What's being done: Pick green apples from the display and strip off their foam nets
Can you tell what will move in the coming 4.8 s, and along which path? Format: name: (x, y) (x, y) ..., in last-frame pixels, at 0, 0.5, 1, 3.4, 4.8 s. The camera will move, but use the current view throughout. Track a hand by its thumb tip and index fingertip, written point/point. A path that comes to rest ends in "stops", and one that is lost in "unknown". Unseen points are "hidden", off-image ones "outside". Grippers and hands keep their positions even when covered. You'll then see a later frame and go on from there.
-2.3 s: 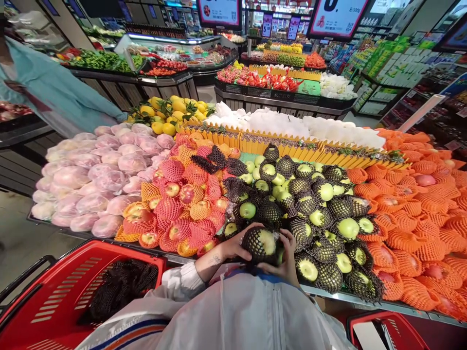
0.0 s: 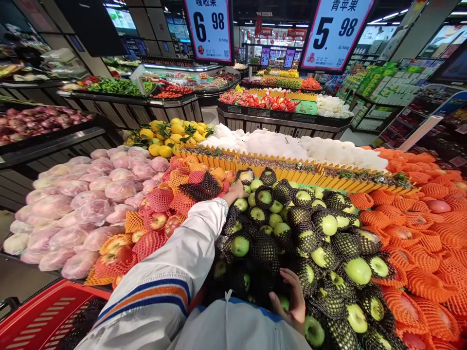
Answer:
green apple: hidden (243, 186) (255, 221) (263, 300) (284, 310)
black foam net: hidden hidden hidden (263, 297) (282, 315)
left hand: (251, 198)/(241, 181) (248, 189)/(243, 171) (244, 222)/(258, 225) (250, 298)/(266, 280) (259, 318)/(261, 303)
right hand: (274, 290)/(281, 274) (276, 292)/(282, 278) (273, 299)/(275, 284) (281, 297)/(280, 288) unknown

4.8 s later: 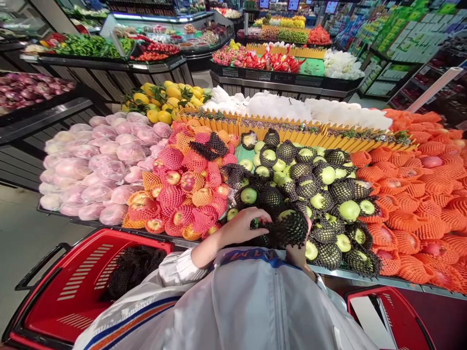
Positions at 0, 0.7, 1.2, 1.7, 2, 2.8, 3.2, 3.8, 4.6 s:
green apple: (289, 227) (272, 231) (267, 216) (249, 144) (248, 148) (245, 156) stops
black foam net: (287, 229) (272, 232) (267, 216) (249, 144) (248, 148) (245, 156) stops
green apple: hidden hidden hidden hidden hidden (249, 166) (249, 166) (243, 172) (262, 214)
left hand: (270, 232)/(271, 224) (254, 223)/(269, 206) (263, 227)/(271, 200) (248, 154)/(246, 136) (252, 160)/(244, 146) (252, 166)/(242, 161) (258, 171)/(244, 162) (250, 167)/(237, 171) (254, 208)/(266, 211)

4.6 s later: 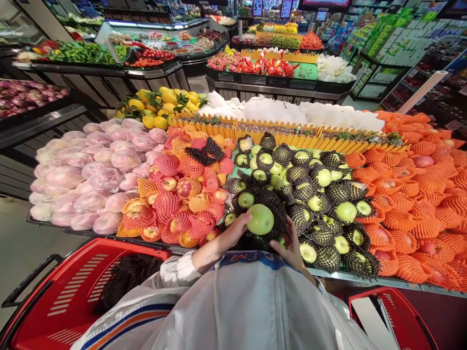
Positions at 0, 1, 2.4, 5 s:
green apple: (260, 219) (267, 234) (270, 230) hidden
black foam net: (277, 229) (268, 223) (270, 230) hidden
left hand: (251, 213)/(263, 215) (268, 251)/(270, 221) (267, 240)/(264, 217) unknown
right hand: (273, 240)/(283, 216) (271, 239)/(275, 215) (280, 241)/(270, 226) unknown

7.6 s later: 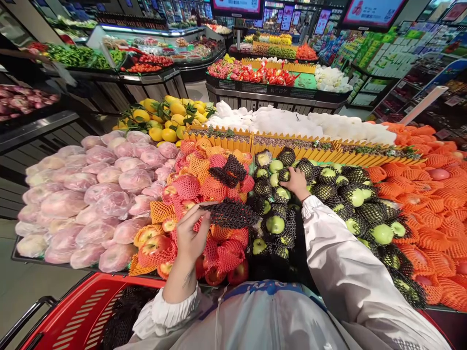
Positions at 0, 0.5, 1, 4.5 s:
green apple in black foam net: (285, 176) (263, 187) (271, 194) (271, 194)
black foam net: (231, 214) (232, 215) (236, 213) (294, 251)
green apple: hidden (277, 178) (277, 178) (289, 249)
left hand: (208, 212)/(215, 216) (209, 211)/(216, 215) (213, 213)/(215, 215) (277, 239)/(283, 238)
right hand: (281, 184)/(288, 169) (263, 198)/(262, 181) (275, 171)/(280, 174) (278, 265)/(292, 231)

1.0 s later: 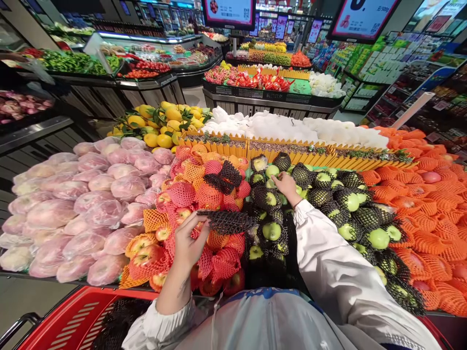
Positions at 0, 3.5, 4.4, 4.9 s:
black foam net: (231, 222) (290, 259) (297, 257) (306, 243)
green apple: (272, 183) (286, 257) (295, 256) (305, 243)
left hand: (207, 222)/(209, 224) (273, 248)/(279, 245) (299, 294)/(287, 281) (275, 179)/(276, 174)
right hand: (271, 176)/(277, 179) (274, 275)/(288, 238) (301, 259)/(295, 244) (316, 252)/(309, 247)

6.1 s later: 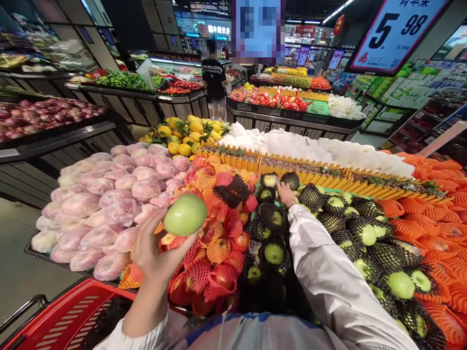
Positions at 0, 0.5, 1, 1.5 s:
green apple: (185, 214) (175, 222) (166, 247) (261, 265)
black foam net: (239, 188) (239, 188) (250, 206) (289, 319)
left hand: (198, 228)/(167, 209) (191, 233)/(154, 222) (151, 258)/(179, 226) (254, 267)/(264, 265)
right hand: (279, 200)/(275, 186) (250, 186)/(254, 175) (247, 223)/(258, 227) (275, 328)/(283, 317)

